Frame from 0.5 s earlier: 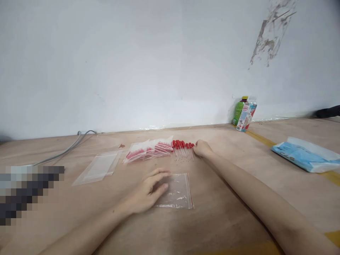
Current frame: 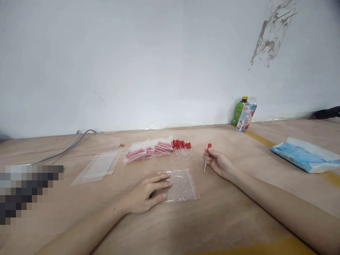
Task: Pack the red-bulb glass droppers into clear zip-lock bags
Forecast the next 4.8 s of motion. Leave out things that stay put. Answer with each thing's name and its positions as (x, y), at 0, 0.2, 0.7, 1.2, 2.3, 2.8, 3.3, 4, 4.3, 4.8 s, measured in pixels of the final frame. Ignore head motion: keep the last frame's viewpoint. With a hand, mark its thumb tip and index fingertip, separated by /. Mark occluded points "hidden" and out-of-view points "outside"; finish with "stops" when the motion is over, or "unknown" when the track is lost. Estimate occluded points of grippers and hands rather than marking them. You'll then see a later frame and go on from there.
clear zip-lock bag: (178, 186) (178, 186) (178, 185) hidden (177, 181) (180, 180) stops
red-bulb glass dropper: (207, 157) (206, 162) (202, 164) (188, 175) (182, 184) (181, 185) (181, 189) stops
red-bulb glass dropper: (191, 150) (191, 150) (191, 150) (191, 150) (191, 150) (191, 150) (191, 150) (191, 150) (193, 150) (203, 151)
right hand: (206, 148)/(206, 151) (208, 157)/(210, 153) (203, 158)/(207, 154) (198, 171)/(197, 170) (195, 185)/(193, 180) (194, 181)/(194, 181) (194, 181)/(199, 178) (189, 147)/(193, 144) (191, 145)/(194, 144) (202, 148)/(206, 140)

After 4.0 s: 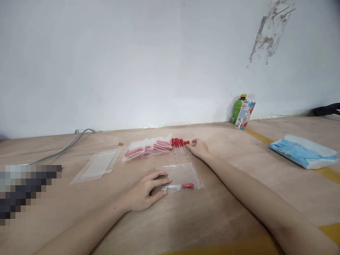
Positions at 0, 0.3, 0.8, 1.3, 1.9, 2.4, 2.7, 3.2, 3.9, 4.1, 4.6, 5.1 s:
red-bulb glass dropper: (190, 148) (192, 148) (202, 149) (197, 166) (188, 173) (186, 181) (184, 179) (178, 180) stops
red-bulb glass dropper: (186, 149) (186, 149) (186, 149) (186, 149) (186, 149) (186, 149) (186, 149) (186, 149) (186, 149) (186, 149) (195, 146) (198, 162)
right hand: (188, 145)/(192, 142) (191, 143)/(194, 143) (201, 146)/(205, 138) (202, 159)/(207, 157) (199, 176)/(200, 174) (198, 179)/(198, 177) (195, 175)/(195, 177) (188, 174)/(186, 181) (195, 173)/(195, 164) (195, 152)/(196, 151) (194, 147)/(196, 138) (200, 159)/(204, 154)

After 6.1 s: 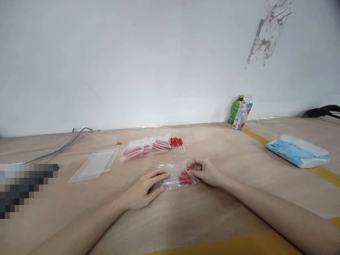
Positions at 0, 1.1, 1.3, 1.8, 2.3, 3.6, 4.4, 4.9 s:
red-bulb glass dropper: (182, 147) (182, 147) (182, 147) (186, 145) (195, 148) (181, 172) (175, 174) (175, 174)
right hand: (186, 172)/(189, 170) (192, 165)/(197, 166) (192, 149)/(193, 149) (184, 143)/(185, 143) (195, 144)/(197, 137) (191, 169)/(190, 170) (189, 147)/(191, 147) unknown

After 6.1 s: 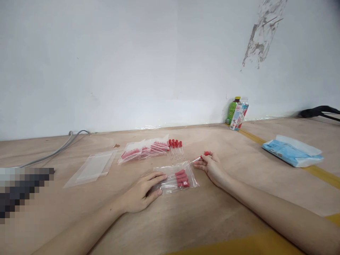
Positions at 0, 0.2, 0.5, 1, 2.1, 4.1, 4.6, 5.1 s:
clear zip-lock bag: (175, 177) (175, 177) (176, 178) (175, 179) (176, 178) (198, 144) stops
clear zip-lock bag: (88, 170) (88, 170) (88, 170) (88, 170) (88, 170) (166, 178) stops
red-bulb glass dropper: (199, 158) (198, 159) (197, 160) (184, 170) (174, 172) hidden hidden hidden
red-bulb glass dropper: hidden hidden hidden hidden hidden (181, 148) (191, 158) (179, 171)
right hand: (201, 155)/(206, 153) (199, 157)/(204, 155) (198, 157)/(203, 156) (190, 171)/(187, 169) (187, 161)/(188, 164) (179, 148)/(181, 144) (190, 156)/(196, 146) (186, 167)/(189, 165)

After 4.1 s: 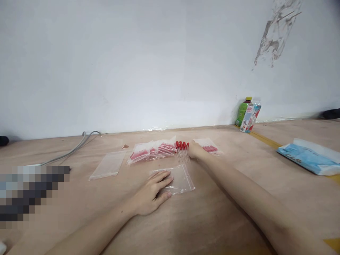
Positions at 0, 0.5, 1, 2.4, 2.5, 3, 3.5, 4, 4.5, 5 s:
clear zip-lock bag: (174, 181) (174, 181) (173, 180) (175, 180) (177, 179) (179, 180) stops
red-bulb glass dropper: (189, 150) (199, 161) (188, 174) (177, 188) (178, 187) (182, 189) stops
red-bulb glass dropper: hidden hidden hidden hidden hidden (185, 148) (191, 146) (199, 168) (187, 177) (182, 186)
left hand: (170, 194)/(175, 177) (170, 194)/(175, 177) (170, 194)/(175, 175) (167, 191)/(173, 178) (167, 190)/(172, 179) (165, 192)/(175, 187) (165, 194)/(175, 185) (165, 194)/(175, 181) (166, 195)/(175, 179) (166, 194)/(172, 184)
right hand: (187, 150)/(188, 146) (198, 158)/(204, 148) (195, 170)/(198, 167) (188, 177)/(191, 178) (190, 175)/(190, 175) (184, 145)/(186, 145) (191, 138)/(191, 141) (205, 157)/(208, 156) (196, 177)/(197, 177) (197, 161)/(196, 161)

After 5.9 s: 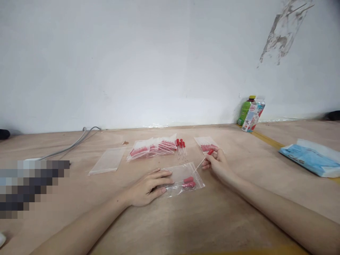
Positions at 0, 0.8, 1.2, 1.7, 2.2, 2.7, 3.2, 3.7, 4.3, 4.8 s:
red-bulb glass dropper: (205, 159) (187, 174) (180, 179) stops
red-bulb glass dropper: (184, 147) (184, 147) (184, 147) (184, 148) (187, 147) (205, 158) (186, 175) (182, 175) (178, 175) (178, 175)
red-bulb glass dropper: (182, 146) (182, 146) (182, 146) (182, 146) (182, 146) (182, 146) (182, 146) (182, 146) (195, 152) (206, 157)
right hand: (205, 155)/(209, 148) (196, 175)/(196, 174) (193, 170)/(191, 169) (181, 147)/(184, 148) (185, 145)/(190, 142) (204, 153)/(210, 147) (194, 173)/(195, 171) unknown

